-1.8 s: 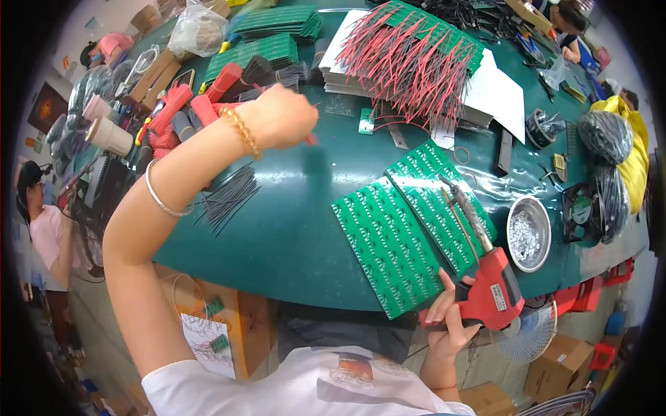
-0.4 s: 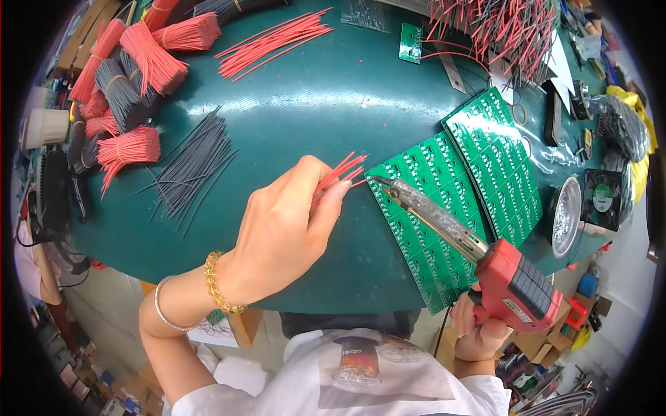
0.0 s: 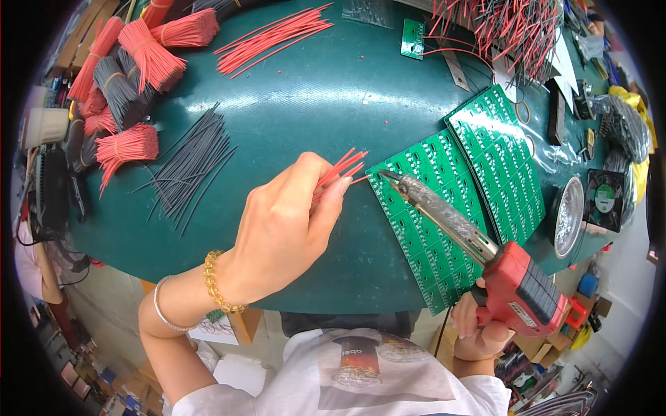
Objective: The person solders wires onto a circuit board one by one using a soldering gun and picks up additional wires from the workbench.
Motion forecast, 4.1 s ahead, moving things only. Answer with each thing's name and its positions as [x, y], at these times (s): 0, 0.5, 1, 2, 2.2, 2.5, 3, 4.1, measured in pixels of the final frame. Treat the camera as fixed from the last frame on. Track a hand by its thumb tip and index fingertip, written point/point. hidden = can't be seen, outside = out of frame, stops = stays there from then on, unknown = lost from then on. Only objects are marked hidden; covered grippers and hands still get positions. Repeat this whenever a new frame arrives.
red soldering gun: [510, 268] [521, 267] [519, 252] [536, 254] [533, 249] [515, 241] [523, 248] [517, 237]
bunch of red wires: [333, 174] [310, 155] [345, 169] [323, 133] [359, 154] [360, 159] [361, 159] [385, 139]
left hand: [341, 185]/[325, 184] [308, 172]/[300, 169] [356, 178]/[341, 187] [333, 142]/[321, 155] [373, 167]/[360, 171] [374, 167]/[358, 173] [375, 164]/[357, 172] [401, 146]/[381, 147]
right hand: [496, 337]/[475, 275] [509, 332]/[485, 271] [515, 325]/[488, 262] [535, 315]/[507, 257] [533, 314]/[504, 257] [521, 310]/[491, 261] [523, 317]/[496, 258] [518, 302]/[499, 263]

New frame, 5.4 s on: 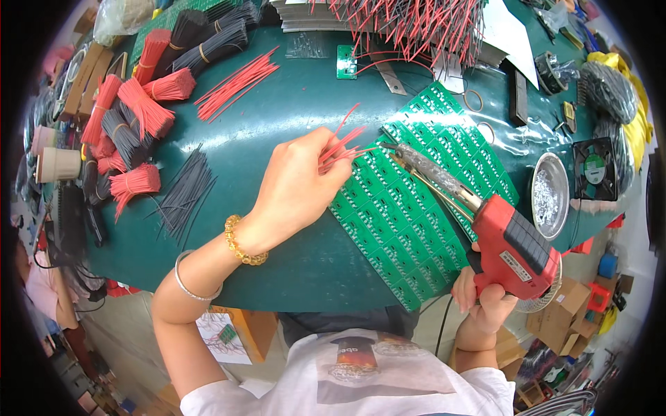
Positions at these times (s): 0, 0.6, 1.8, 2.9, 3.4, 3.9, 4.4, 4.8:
red soldering gun: [496, 224] [506, 225] [484, 216] [501, 279] [469, 278] [485, 275] [460, 275] [483, 279]
bunch of red wires: [333, 155] [328, 150] [339, 151] [291, 206] [309, 209] stops
left hand: [347, 154]/[335, 158] [351, 158]/[337, 156] [355, 157]/[344, 159] [306, 205]/[298, 209] [327, 213]/[310, 217] stops
right hand: [499, 294]/[478, 239] [508, 295]/[487, 239] [486, 283]/[482, 240] [496, 340]/[473, 280] [467, 331]/[448, 317] [481, 338]/[460, 276] [433, 315]/[436, 303] [473, 336]/[455, 280]

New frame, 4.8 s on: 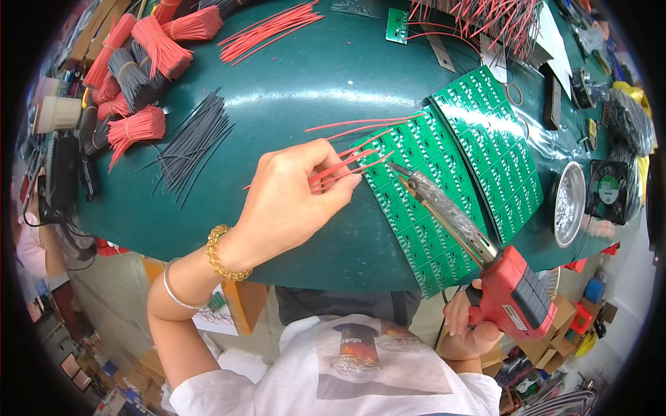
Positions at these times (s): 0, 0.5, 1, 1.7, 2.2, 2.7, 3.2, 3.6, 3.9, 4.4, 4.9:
red soldering gun: [505, 274] [520, 274] [504, 264] [507, 267] [518, 263] [506, 255] [518, 258] [520, 255] [516, 245] [518, 249] [531, 250]
bunch of red wires: [333, 171] [329, 171] [325, 174] [320, 162] [317, 154] [347, 170] [340, 168] [335, 167] [372, 156] [372, 159] [397, 139]
right hand: [490, 332]/[473, 272] [508, 339]/[484, 269] [501, 330]/[473, 267] [486, 334]/[469, 267] [512, 324]/[488, 268] [495, 321]/[477, 265] [507, 326]/[484, 266] [518, 316]/[491, 259] [515, 308]/[489, 257] [503, 313]/[489, 262] [528, 314]/[500, 258]

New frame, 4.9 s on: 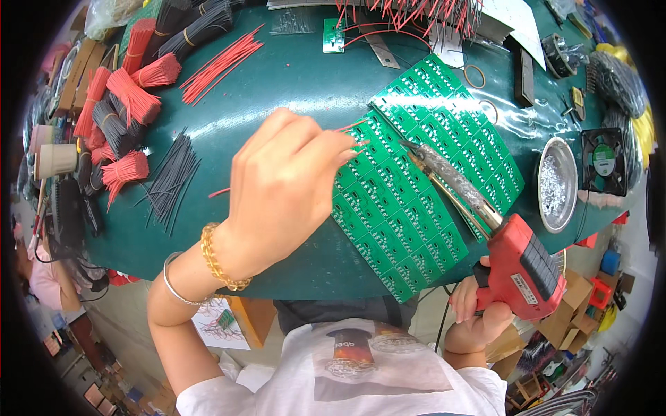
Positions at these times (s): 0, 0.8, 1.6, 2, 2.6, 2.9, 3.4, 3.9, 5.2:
red soldering gun: [512, 243] [498, 230] [521, 256] [524, 269] [480, 286] [476, 283] [481, 285] [482, 280] [480, 274]
bunch of red wires: [349, 149] [354, 157] [293, 179] stops
bunch of red wires: hidden hidden [234, 54] [254, 118] [305, 231] [306, 231] [305, 232] [305, 232] [317, 215]
left hand: [342, 153]/[337, 151] [363, 146]/[356, 144] [231, 61]/[227, 56] [235, 131]/[234, 127] [316, 225]/[308, 229] [315, 226]/[306, 230] [315, 225]/[305, 231] [315, 225]/[305, 230] [332, 211]/[322, 210]
right hand: [509, 314]/[482, 254] [491, 301]/[472, 252] [508, 316]/[494, 259] [505, 330]/[492, 272] [479, 359]/[440, 294] [462, 347]/[446, 324] [469, 354]/[446, 293] [465, 356]/[446, 287] [473, 339]/[446, 276]

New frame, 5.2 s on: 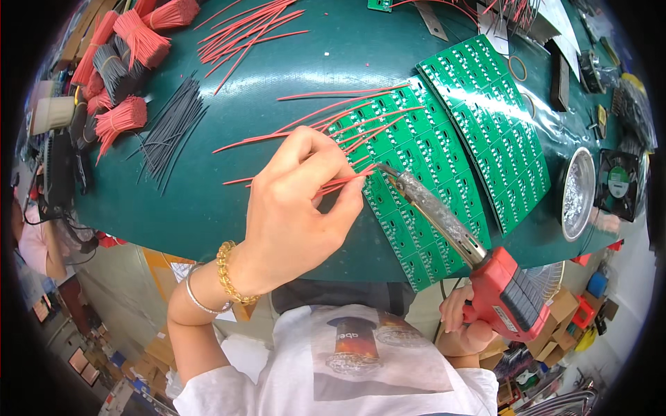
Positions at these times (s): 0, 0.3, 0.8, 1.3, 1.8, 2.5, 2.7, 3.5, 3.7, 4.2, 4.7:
red soldering gun: [495, 272] [510, 274] [521, 271] [513, 271] [513, 270] [515, 258] [511, 257] [517, 255] [521, 255] [528, 257] [533, 252]
bunch of red wires: [335, 184] [336, 184] [169, 175] [351, 167] [360, 165] [369, 160] [371, 160] [371, 159] [369, 159] [376, 147] [397, 137]
left hand: [352, 182]/[343, 180] [354, 181]/[344, 180] [174, 180]/[184, 172] [367, 164]/[356, 164] [369, 166]/[359, 163] [387, 154]/[379, 156] [389, 154]/[379, 154] [388, 154]/[377, 155] [388, 154]/[377, 156] [383, 153]/[382, 139] [414, 135]/[399, 132]
right hand: [482, 340]/[459, 269] [495, 341]/[474, 267] [508, 335]/[482, 268] [502, 337]/[482, 266] [500, 335]/[478, 268] [504, 323]/[480, 265] [495, 320]/[473, 266] [508, 319]/[482, 262] [512, 320]/[488, 257] [519, 321]/[491, 260] [525, 316]/[502, 254]

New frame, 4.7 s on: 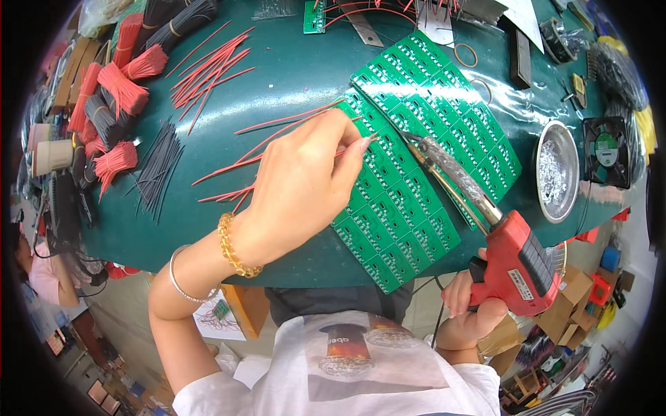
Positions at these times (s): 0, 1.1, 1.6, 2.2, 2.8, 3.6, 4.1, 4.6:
red soldering gun: [510, 239] [520, 272] [476, 279] [481, 282] [502, 272] [508, 277] [509, 277] [499, 280]
bunch of red wires: [346, 149] [272, 201] [306, 225] [308, 222] [285, 208] stops
bunch of red wires: hidden hidden hidden hidden [215, 68] [251, 55] [259, 185] [309, 214]
left hand: [359, 144]/[344, 144] [275, 197]/[270, 199] [310, 221]/[302, 226] [311, 218]/[302, 224] [209, 88]/[204, 57] [220, 60]/[216, 60] [272, 180]/[267, 183] [322, 205]/[310, 209]
right hand: [506, 307]/[481, 245] [518, 337]/[484, 270] [484, 344]/[449, 287] [471, 349]/[450, 278] [495, 331]/[471, 272] [494, 332]/[478, 280] [495, 334]/[476, 280] [486, 352]/[466, 278]

